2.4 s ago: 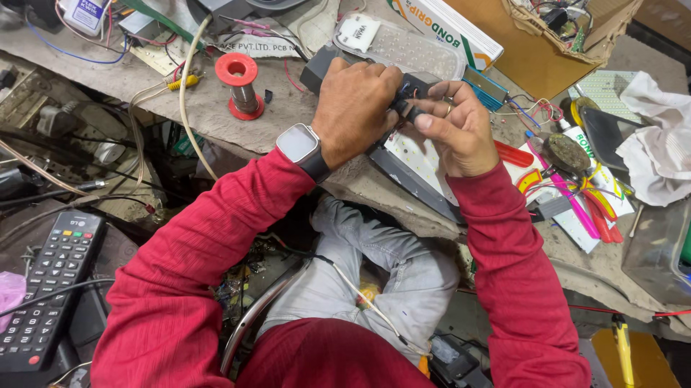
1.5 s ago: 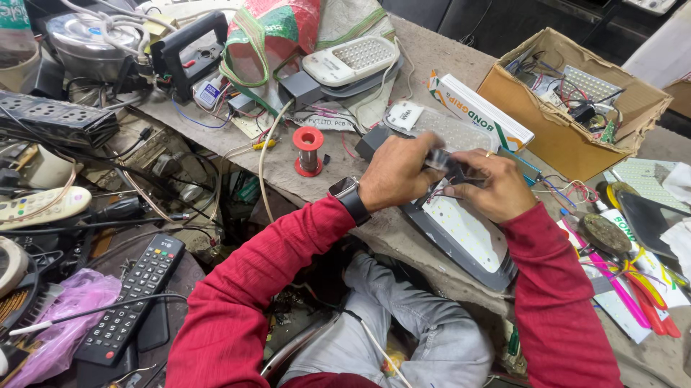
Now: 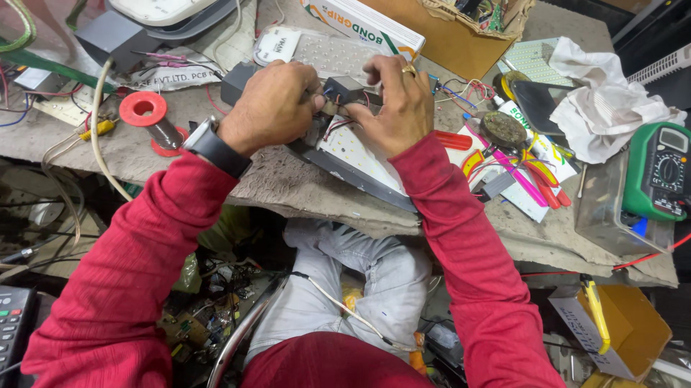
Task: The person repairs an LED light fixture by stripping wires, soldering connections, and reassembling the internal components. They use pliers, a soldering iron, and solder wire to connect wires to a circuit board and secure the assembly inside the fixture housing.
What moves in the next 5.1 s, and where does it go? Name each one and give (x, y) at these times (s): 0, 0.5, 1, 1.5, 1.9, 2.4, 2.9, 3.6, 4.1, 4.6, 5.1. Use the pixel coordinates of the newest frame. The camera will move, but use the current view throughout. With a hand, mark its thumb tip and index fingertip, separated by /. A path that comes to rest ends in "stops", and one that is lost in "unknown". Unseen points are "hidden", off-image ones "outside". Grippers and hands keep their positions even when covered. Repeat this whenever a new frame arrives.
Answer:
roll of black electrical tape: (328, 107) (333, 114) (339, 120) (341, 114) (345, 108) (352, 113) (348, 112) (304, 88) (305, 85) (312, 100) (333, 115)
left hand: (318, 101)/(308, 98) (314, 107)/(308, 107) (328, 107)/(324, 106) (323, 100)/(317, 101) (322, 100)/(311, 108) (320, 107)/(312, 100) (317, 97)/(311, 95) (323, 116)/(315, 88) (312, 94)/(307, 62) (317, 101)/(317, 102) (317, 99)/(314, 101)
right hand: (348, 108)/(359, 81) (342, 127)/(348, 107) (340, 133)/(359, 131) (341, 123)/(359, 93) (341, 120)/(361, 84) (339, 127)/(361, 95) (339, 126)/(351, 96) (366, 97)/(367, 65) (345, 120)/(341, 83) (354, 104)/(336, 72) (351, 102)/(358, 90)

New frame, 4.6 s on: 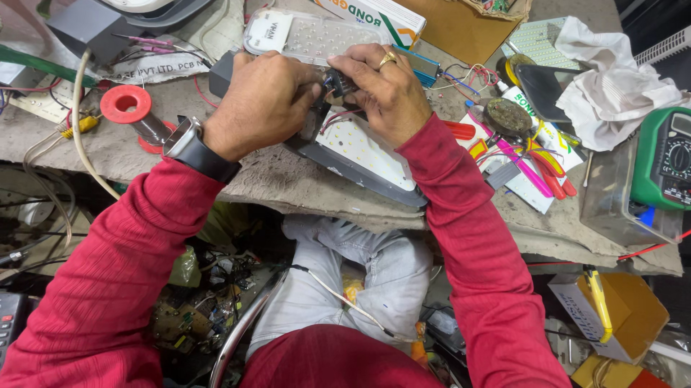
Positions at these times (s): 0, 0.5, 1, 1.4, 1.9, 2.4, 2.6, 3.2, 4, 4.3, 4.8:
roll of black electrical tape: (310, 91) (332, 106) (336, 102) hidden hidden hidden hidden (302, 85) (314, 69) (307, 64) (320, 89)
left hand: (315, 92)/(316, 93) (315, 89)/(312, 91) (322, 94)/(314, 92) (324, 93)/(315, 91) (319, 90)/(314, 88) (319, 92)/(307, 100) (321, 90)/(306, 94) (316, 99)/(316, 81) (319, 95)/(312, 38) (311, 82)/(306, 38) (323, 92)/(310, 85)
right hand: (354, 95)/(335, 61) (351, 92)/(359, 80) (334, 110)/(354, 114) (339, 100)/(360, 82) (339, 93)/(352, 67) (337, 91)/(361, 70) (338, 93)/(363, 75) (345, 91)/(359, 77) (352, 103)/(352, 41) (343, 103)/(333, 64) (340, 100)/(332, 59)

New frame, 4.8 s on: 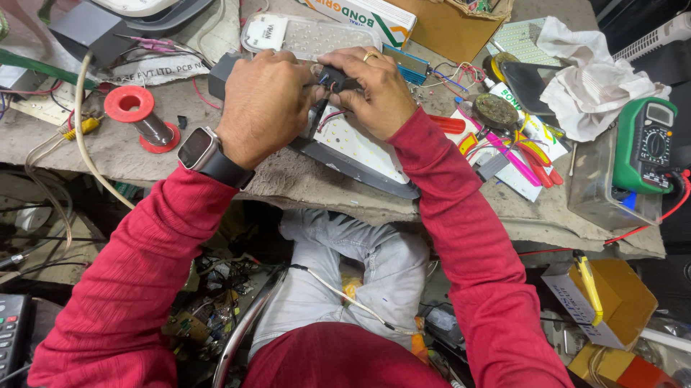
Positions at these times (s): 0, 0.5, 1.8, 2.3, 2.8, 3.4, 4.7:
small black LED driver module: (335, 79) (332, 81) (328, 81) (322, 72) (329, 79) (363, 84) (350, 80)
roll of black electrical tape: (314, 91) (326, 97) hidden hidden hidden (452, 95) hidden
left hand: (318, 93)/(305, 87) (314, 88)/(307, 85) (314, 94)/(311, 93) (312, 89)/(303, 92) (307, 92)/(301, 89) (323, 86)/(325, 78) (314, 86)/(312, 47)
right hand: (334, 101)/(325, 61) (334, 102)/(350, 92) (330, 97)/(346, 79) (334, 83)/(352, 63) (335, 98)/(351, 81) (456, 96)/(476, 84) (358, 94)/(357, 71)

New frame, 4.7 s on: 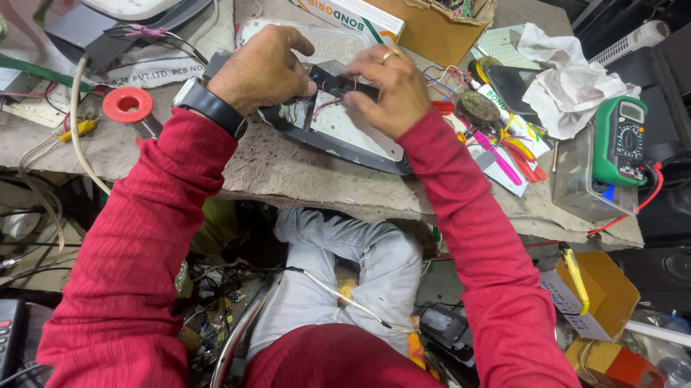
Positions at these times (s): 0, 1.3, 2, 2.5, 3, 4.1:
small black LED driver module: (345, 85) (333, 83) (329, 81) (330, 80) (328, 81) (348, 86)
left hand: (312, 91)/(309, 55) (310, 87)/(310, 64) (311, 97)/(303, 90) (306, 104)/(302, 101) (314, 81)/(298, 80) (303, 109)/(304, 85)
right hand: (353, 98)/(351, 76) (331, 100)/(331, 88) (330, 96)/(336, 90) (331, 95)/(338, 89) (328, 102)/(326, 91) (341, 103)/(335, 72)

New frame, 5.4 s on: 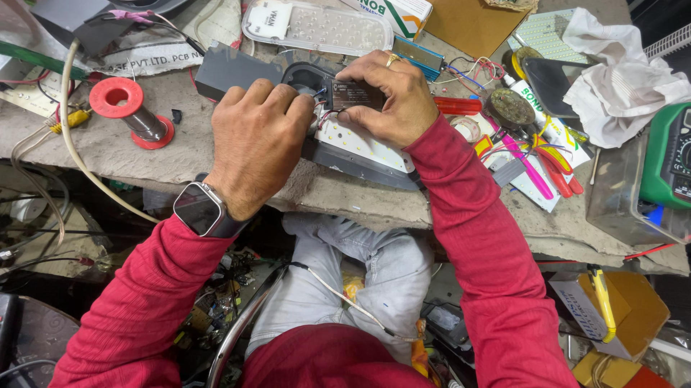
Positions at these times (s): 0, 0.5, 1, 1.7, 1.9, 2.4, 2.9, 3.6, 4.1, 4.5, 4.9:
small black LED driver module: (357, 95) (357, 96) (355, 95) (334, 105) (344, 111) (355, 106) (357, 103) (359, 103) (358, 106) (363, 112) (352, 111)
left hand: (300, 118)/(303, 107) (301, 122)/(298, 117) (305, 123)/(299, 122) (284, 100)/(270, 115) (293, 101)/(287, 118) (311, 121)/(315, 105) (308, 128)/(325, 114) (315, 125)/(332, 116) (313, 125)/(305, 118) (328, 116)/(312, 125) (322, 115)/(310, 129)
right hand: (347, 117)/(344, 79) (345, 120)/(342, 81) (346, 117)/(342, 80) (334, 121)/(342, 91) (338, 123)/(349, 96) (341, 126)/(360, 89) (347, 124)/(359, 88) (347, 125)/(361, 89) (346, 129)/(358, 91) (352, 132)/(365, 98) (344, 142)/(345, 91)

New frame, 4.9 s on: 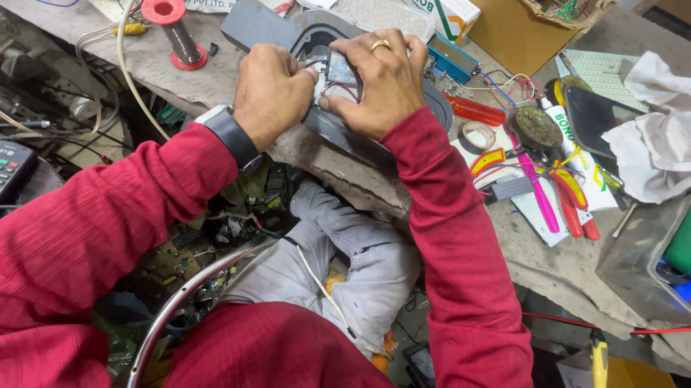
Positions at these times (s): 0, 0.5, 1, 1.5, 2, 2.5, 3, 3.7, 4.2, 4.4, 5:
grey LED street light housing: (337, 95) (336, 121) (408, 320) (400, 310) (389, 293) (388, 296) (384, 295) (379, 289) stops
small black LED driver module: (341, 73) (331, 82) (394, 378) (403, 337) (378, 326) (378, 329) (374, 329) (371, 325) stops
left hand: (312, 70)/(301, 84) (298, 76)/(291, 85) (379, 359)/(390, 334) (403, 322)/(410, 305) (390, 293)/(381, 301) (377, 293)/(376, 306) (366, 305)/(386, 303) (381, 293)/(373, 302) (363, 297)/(383, 289) (364, 300)/(383, 293) (377, 288)/(372, 297)
right hand: (330, 104)/(337, 50) (326, 103)/(350, 77) (372, 367)/(409, 367) (391, 340)/(413, 342) (364, 326)/(394, 333) (362, 325)/(392, 333) (359, 326)/(389, 331) stops

